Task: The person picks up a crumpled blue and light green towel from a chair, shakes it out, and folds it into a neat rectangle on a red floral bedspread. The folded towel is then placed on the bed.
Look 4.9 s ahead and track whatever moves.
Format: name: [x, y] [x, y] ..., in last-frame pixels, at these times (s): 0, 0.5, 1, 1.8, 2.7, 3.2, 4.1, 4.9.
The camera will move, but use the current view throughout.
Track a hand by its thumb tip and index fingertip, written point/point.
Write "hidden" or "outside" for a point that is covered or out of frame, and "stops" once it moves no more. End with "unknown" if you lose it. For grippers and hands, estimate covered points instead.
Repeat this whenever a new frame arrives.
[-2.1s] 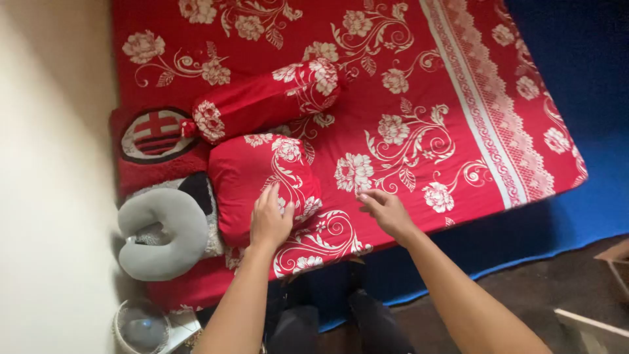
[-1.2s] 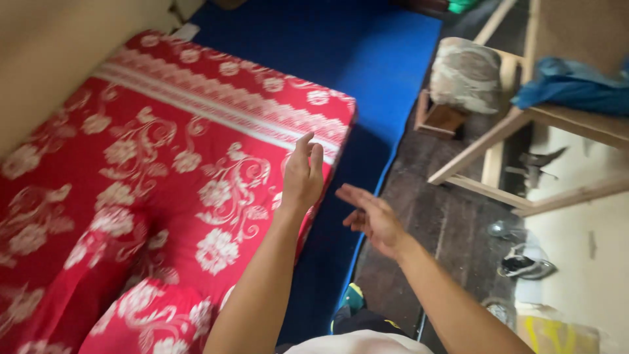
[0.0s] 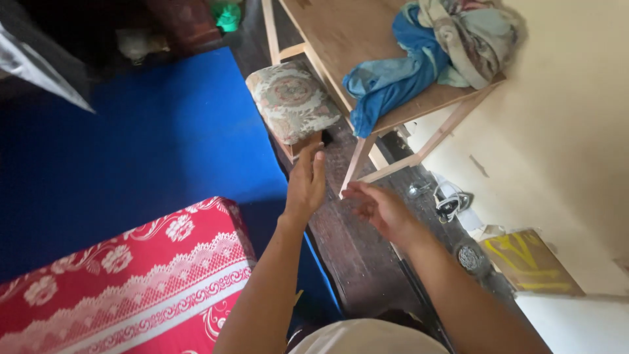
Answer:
blue and light green towel: [432, 54] [432, 54] [431, 58] [348, 91] outside outside outside outside
left hand: [320, 154]/[321, 146] [348, 118]/[339, 107] [335, 119]/[323, 109] [210, 177]/[220, 174] outside outside outside outside
right hand: [363, 183]/[350, 182] [375, 147]/[373, 143] [378, 133]/[384, 116] [385, 97]/[409, 75] outside [33, 343]/[48, 332] [98, 260]/[112, 252] outside

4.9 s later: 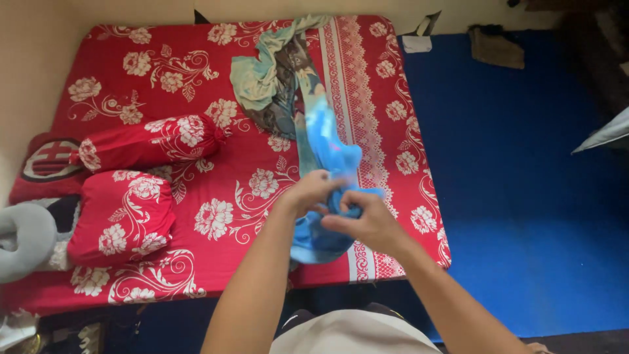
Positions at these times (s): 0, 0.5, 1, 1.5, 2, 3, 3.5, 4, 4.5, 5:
blue and light green towel: [316, 138] [311, 133] [333, 174] [322, 172] [304, 166] [244, 167] [226, 148] [279, 199] [305, 193] [342, 188]
left hand: [348, 179]/[338, 185] [346, 181]/[357, 181] [354, 155]/[364, 143] [267, 190]/[261, 187] [264, 178]/[263, 164] [235, 153]/[240, 147] [180, 202]/[190, 198] [280, 168]/[290, 160] [207, 133]/[211, 124] [354, 139]/[362, 133]
right hand: [323, 228]/[342, 220] [369, 187]/[370, 176] [424, 231]/[428, 224] [437, 251]/[445, 234] [386, 213]/[390, 181] [290, 167]/[286, 149] [265, 165]/[268, 155] [316, 167]/[308, 160] [391, 168]/[380, 158] [371, 186]/[360, 175]

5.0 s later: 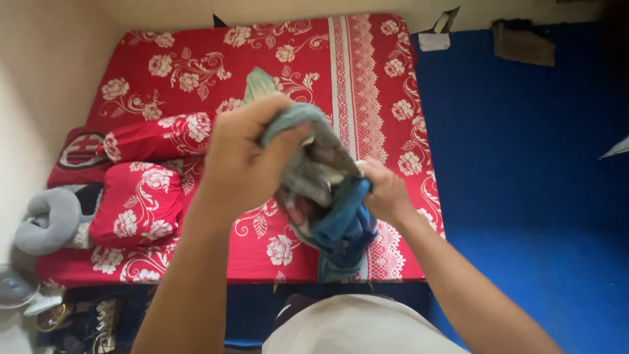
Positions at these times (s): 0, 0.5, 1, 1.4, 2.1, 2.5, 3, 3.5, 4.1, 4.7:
blue and light green towel: [319, 182] [310, 193] [258, 193] [241, 201] [259, 192] [311, 199] [336, 215] [304, 211] [241, 197] [211, 201]
left hand: [305, 133]/[311, 127] [297, 185]/[307, 139] [196, 127]/[205, 139] [252, 182]/[255, 153] [265, 128]/[268, 138] [328, 146]/[338, 139] [359, 157]/[356, 141] [324, 161]/[326, 152] [209, 129]/[213, 130] [181, 113]/[183, 121]
right hand: [361, 183]/[350, 173] [320, 154]/[309, 146] [322, 182]/[312, 173] [262, 154]/[257, 146] [319, 192]/[319, 174] [330, 153]/[346, 135] [367, 146]/[359, 122] [328, 166]/[339, 161] [251, 166]/[258, 145] [245, 152]/[234, 157]

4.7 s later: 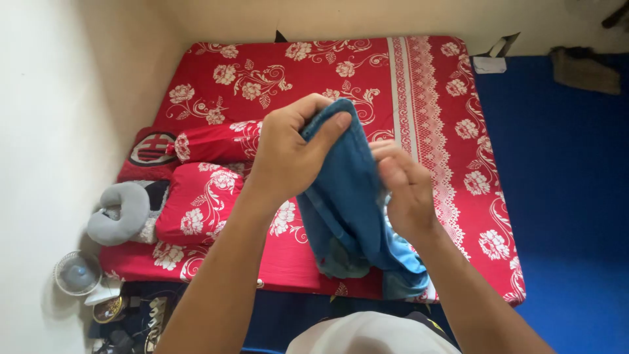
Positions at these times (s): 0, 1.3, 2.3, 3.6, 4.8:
blue and light green towel: [349, 202] [420, 208] [417, 205] [390, 194] [415, 207]
left hand: [348, 118]/[346, 125] [426, 165]/[427, 153] [442, 150]/[444, 140] [413, 153]/[423, 140] [410, 184]/[412, 170]
right hand: [381, 159]/[360, 162] [445, 183]/[455, 163] [431, 194]/[424, 200] [411, 222]/[413, 220] [433, 205]/[437, 206]

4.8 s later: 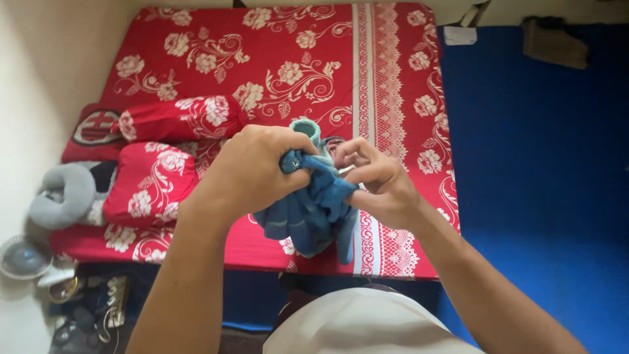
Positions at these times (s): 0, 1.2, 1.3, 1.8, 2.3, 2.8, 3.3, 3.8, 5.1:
blue and light green towel: [313, 202] [291, 188] [284, 188] [269, 180] [257, 154] [281, 203] [321, 228] [326, 203] [307, 221]
left hand: [305, 178]/[307, 162] [252, 151]/[249, 136] [238, 151]/[233, 138] [201, 132]/[198, 119] [192, 73]/[186, 63] [311, 187]/[316, 134] [336, 181]/[344, 165] [296, 166]/[301, 149] [310, 185]/[313, 176]
right hand: [337, 197]/[338, 199] [346, 206]/[347, 202] [346, 199]/[345, 198] [357, 182]/[365, 180] [326, 218]/[331, 213] [307, 175]/[318, 194] [347, 201]/[376, 197] [390, 183]/[394, 188] [339, 202]/[358, 202]

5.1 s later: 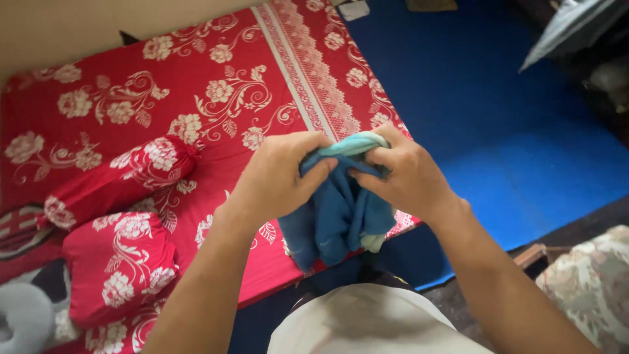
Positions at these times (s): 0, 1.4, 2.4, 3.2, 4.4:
blue and light green towel: [336, 206] [291, 181] [392, 174] [412, 190] [366, 224]
left hand: [331, 169]/[331, 159] [267, 119]/[270, 122] [384, 143]/[380, 108] [378, 119]/[392, 121] [398, 177]/[380, 168]
right hand: [354, 178]/[372, 170] [333, 173]/[339, 167] [409, 150]/[410, 145] [452, 119]/[450, 113] [376, 80]/[375, 83]

